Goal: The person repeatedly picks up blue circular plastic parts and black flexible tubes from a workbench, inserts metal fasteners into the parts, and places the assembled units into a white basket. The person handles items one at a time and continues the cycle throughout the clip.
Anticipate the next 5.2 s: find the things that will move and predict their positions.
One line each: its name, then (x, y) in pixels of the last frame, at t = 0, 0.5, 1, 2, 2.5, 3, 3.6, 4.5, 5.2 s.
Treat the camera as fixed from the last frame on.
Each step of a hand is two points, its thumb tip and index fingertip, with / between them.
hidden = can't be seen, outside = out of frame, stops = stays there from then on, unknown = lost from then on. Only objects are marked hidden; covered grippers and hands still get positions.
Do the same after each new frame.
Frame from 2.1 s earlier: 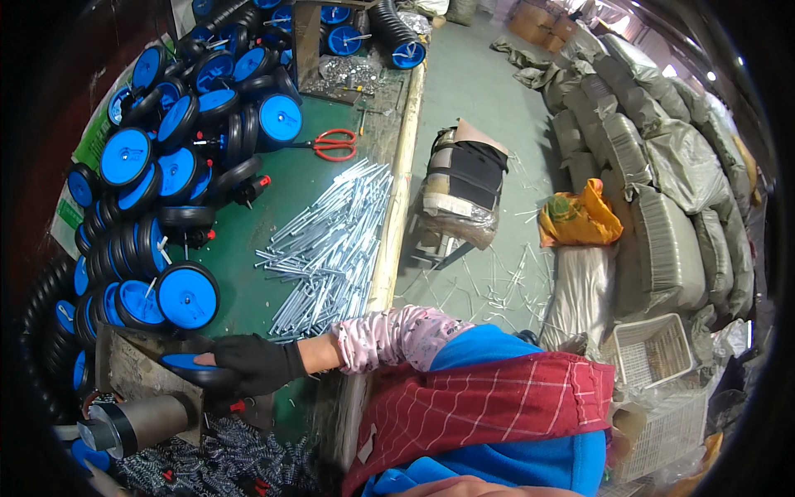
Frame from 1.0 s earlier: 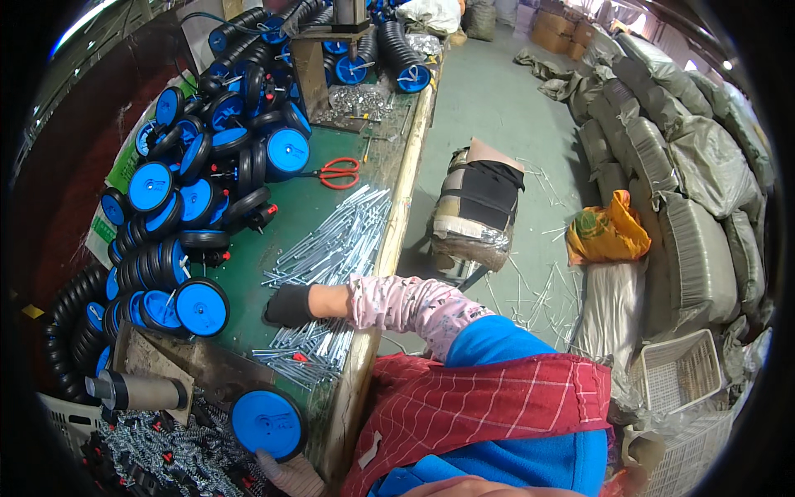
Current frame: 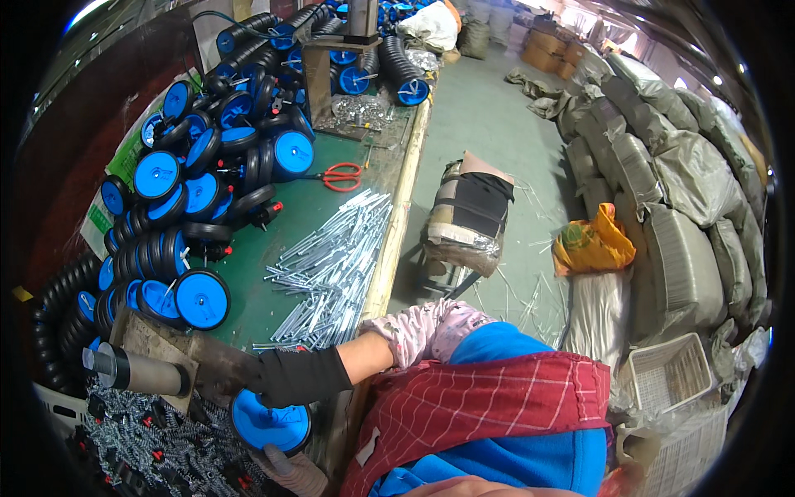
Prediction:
blue wheel with black tire: (271, 420) (269, 419) (285, 418) (274, 446) (287, 385) (239, 339) (238, 329) (161, 144) hidden
metal axle pin: hidden hidden (288, 408) (309, 409) (318, 409) (227, 338) (225, 352) hidden hidden
black caster bracket with red tab: hidden hidden hidden hidden hidden (289, 378) (221, 385) (187, 149) hidden
left hand: (280, 443)/(265, 436) (278, 443)/(252, 447) (290, 447)/(267, 434) (289, 452)/(271, 437) (312, 479)/(286, 466) (308, 388)/(278, 387) (224, 377)/(229, 379) (233, 419)/(225, 408) (288, 477)/(247, 452)
right hand: (277, 399)/(277, 393) (285, 416)/(278, 413) (301, 399)/(287, 403) (248, 441)/(235, 442) (305, 386)/(279, 366) (259, 328)/(248, 328) (245, 340)/(241, 318) (191, 183)/(176, 200) (43, 209)/(39, 202)

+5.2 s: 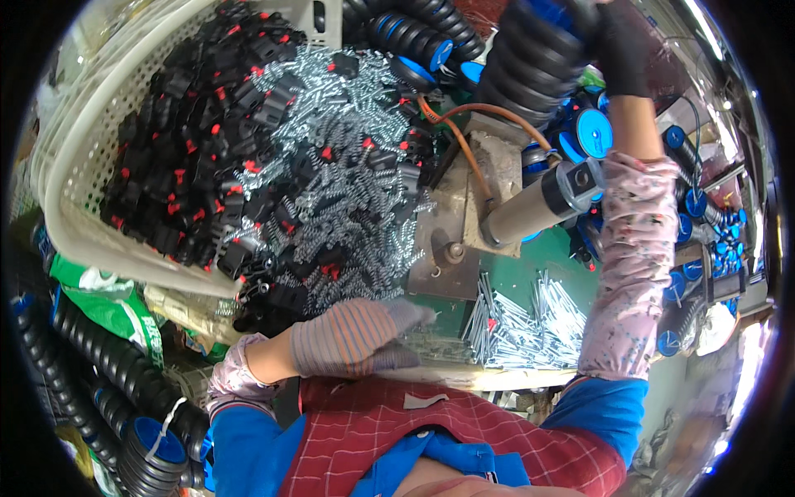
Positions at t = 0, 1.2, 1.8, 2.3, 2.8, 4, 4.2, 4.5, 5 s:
bundle of blue and black wheels: (537, 56) (297, 167) (307, 177) (301, 176) (291, 166) (255, 228) stops
white tie strip: hidden hidden (321, 321) (552, 418) hidden hidden hidden hidden hidden
blue wheel with black tire: hidden (336, 214) (318, 226) (287, 219) (267, 222) (418, 339) (437, 353) (475, 313) (482, 305)
metal axle pin: hidden hidden hidden hidden hidden (426, 337) (415, 383) (452, 339) (461, 321)
blue wheel with black tire: hidden hidden hidden hidden hidden (276, 289) (276, 289) (276, 289) (305, 298)
left hand: (412, 362)/(428, 312) (308, 240)/(284, 222) (307, 237)/(302, 193) (281, 223)/(247, 187) (258, 235)/(239, 211) (401, 346)/(409, 313) (335, 366)/(341, 346) (280, 323)/(248, 294) (325, 331)/(290, 308)
right hand: (583, 19)/(583, 9) (333, 244)/(324, 233) (343, 367)/(341, 366) (563, 393)/(571, 387) (542, 275)/(546, 267) (433, 391)/(420, 343) (449, 377)/(453, 339) (491, 336)/(492, 313) (501, 321)/(495, 312)

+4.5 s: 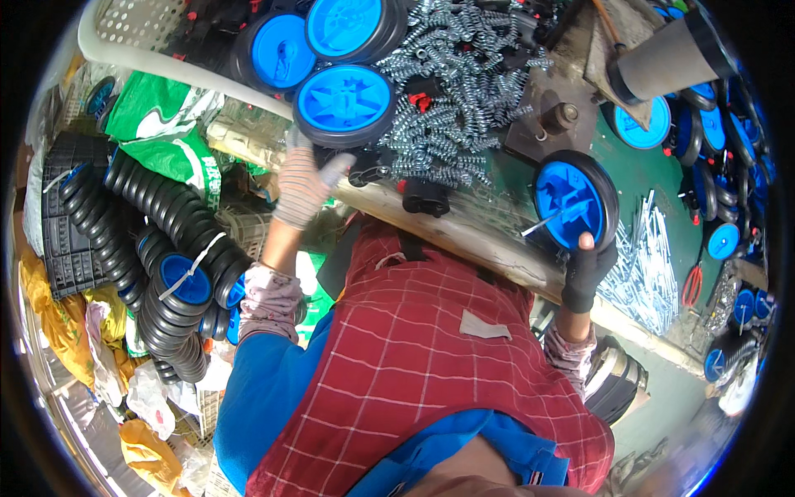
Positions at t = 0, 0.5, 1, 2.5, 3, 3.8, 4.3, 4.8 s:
blue wheel with black tire: (574, 203) (583, 198) (580, 198) (606, 142) hidden hidden hidden hidden
metal axle pin: (540, 225) (555, 208) (553, 205) hidden hidden hidden hidden hidden
blue wheel with black tire: (344, 103) (377, 116) (403, 45) (404, 62) (406, 63) (525, 149) (605, 198) (636, 173)
metal axle pin: hidden hidden hidden hidden hidden hidden (567, 208) (619, 149)
black caster bracket with red tab: (425, 196) (425, 196) (425, 196) (425, 196) (425, 196) (425, 196) (457, 211) (562, 116)
left hand: (347, 155)/(316, 121) (397, 172)/(362, 140) (396, 89)/(393, 82) (522, 148)/(531, 103) (398, 62)/(409, 14) (508, 134)/(503, 115) (437, 222)/(442, 188) (573, 160)/(554, 135)
right hand: (586, 236)/(591, 213) (599, 224)/(593, 214) (596, 220)/(590, 214) (578, 145)/(633, 132) (688, 201)/(683, 196) (506, 200)/(519, 141) (606, 221)/(616, 207) (636, 193)/(633, 186)

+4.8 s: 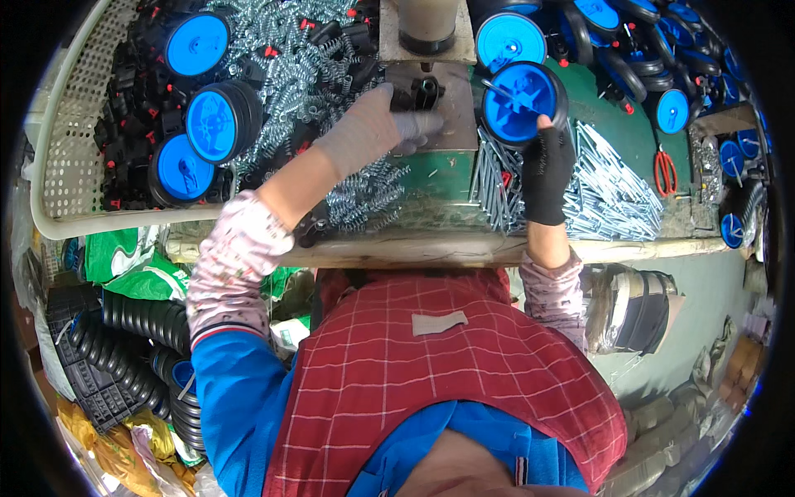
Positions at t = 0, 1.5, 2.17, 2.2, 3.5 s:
blue wheel with black tire: (217, 123) (232, 90) (409, 176) (409, 178) (522, 135)
metal axle pin: hidden hidden (459, 154) (452, 156) (505, 145)
left hand: (442, 133)/(424, 119) (255, 114)/(227, 101) (375, 176)/(386, 155) (375, 177)/(387, 155) (268, 179)/(251, 147)
right hand: (537, 122)/(535, 117) (515, 133)/(522, 126) (478, 146)/(477, 116) (462, 155)/(459, 125) (541, 153)/(544, 132)

